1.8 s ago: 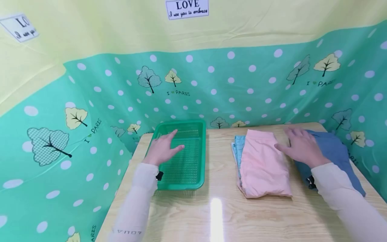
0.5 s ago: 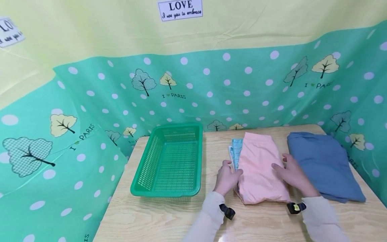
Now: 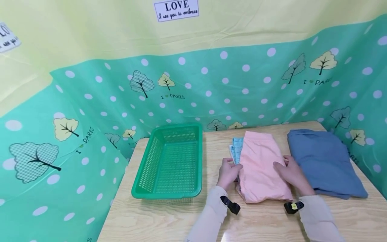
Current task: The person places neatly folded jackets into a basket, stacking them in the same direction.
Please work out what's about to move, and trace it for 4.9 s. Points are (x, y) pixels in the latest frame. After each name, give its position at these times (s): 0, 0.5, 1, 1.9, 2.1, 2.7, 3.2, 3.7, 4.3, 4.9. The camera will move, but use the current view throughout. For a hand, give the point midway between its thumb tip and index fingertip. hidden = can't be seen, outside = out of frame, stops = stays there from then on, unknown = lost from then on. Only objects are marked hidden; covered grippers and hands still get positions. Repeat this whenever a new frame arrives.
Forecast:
stack of folded pink and light blue clothes: (262, 167) (261, 168) (260, 171) (261, 172) (262, 173) (258, 174) (256, 172) (254, 168) (248, 163) (239, 159)
left hand: (236, 162) (237, 164) (243, 167) (244, 165) (243, 166) (240, 164) (239, 161) (234, 157) (228, 151) (218, 146)
right hand: (281, 159) (277, 161) (271, 165) (275, 165) (276, 165) (274, 162) (273, 160) (269, 155) (264, 147) (254, 143)

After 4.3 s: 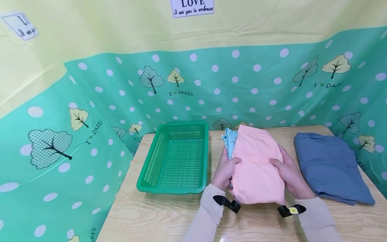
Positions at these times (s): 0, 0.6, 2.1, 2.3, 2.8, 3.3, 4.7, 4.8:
stack of folded pink and light blue clothes: (256, 163) (247, 159) (218, 147) (213, 146) (200, 143) (192, 145) (181, 149) (181, 149)
left hand: (235, 150) (226, 145) (198, 135) (195, 135) (183, 134) (175, 136) (165, 140) (165, 140)
right hand: (272, 149) (263, 144) (233, 134) (229, 133) (217, 130) (208, 133) (195, 136) (194, 137)

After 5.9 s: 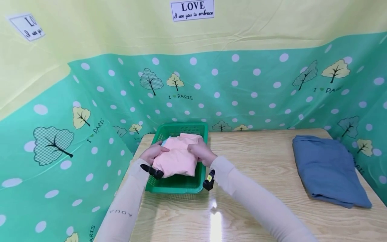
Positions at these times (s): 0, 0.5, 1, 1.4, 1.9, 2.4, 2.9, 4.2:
stack of folded pink and light blue clothes: (178, 154) (178, 156) (178, 158) (179, 159) (180, 159) stops
left hand: (163, 146) (165, 148) (166, 150) (167, 154) (168, 154) (173, 149) (187, 141) (236, 152)
right hand: (188, 145) (187, 151) (185, 155) (184, 159) (182, 158) (189, 159) (224, 155) (319, 157)

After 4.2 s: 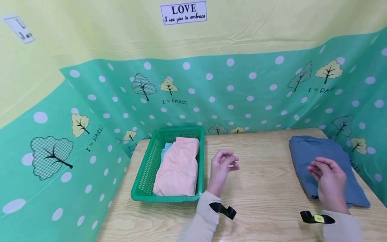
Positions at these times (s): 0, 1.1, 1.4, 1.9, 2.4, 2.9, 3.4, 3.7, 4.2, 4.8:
folded dark blue jacket: (323, 167) (323, 167) (323, 167) (321, 170) (320, 171) (315, 171) (313, 172) (312, 173) (311, 173) (306, 172)
left hand: (233, 156) (282, 174) (289, 174) (301, 174) (302, 174) (297, 172) (294, 172) (293, 174) (294, 176) (288, 173)
right hand: (317, 159) (343, 164) (352, 168) (349, 174) (346, 175) (339, 174) (335, 176) (334, 176) (333, 176) (329, 170)

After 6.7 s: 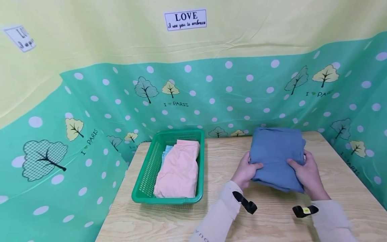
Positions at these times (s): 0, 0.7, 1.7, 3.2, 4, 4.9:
folded dark blue jacket: (278, 159) (261, 157) (231, 154) (192, 152) (183, 157) (179, 163)
left hand: (261, 158) (244, 157) (212, 155) (172, 153) (164, 160) (161, 167)
right hand: (296, 154) (277, 151) (245, 148) (204, 147) (197, 153) (188, 164)

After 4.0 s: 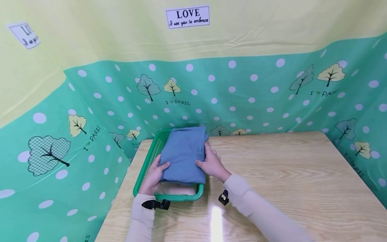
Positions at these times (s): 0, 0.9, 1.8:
folded dark blue jacket: (184, 155) (180, 161) (180, 162)
left hand: (165, 157) (162, 164) (170, 171)
right hand: (198, 152) (189, 162) (187, 167)

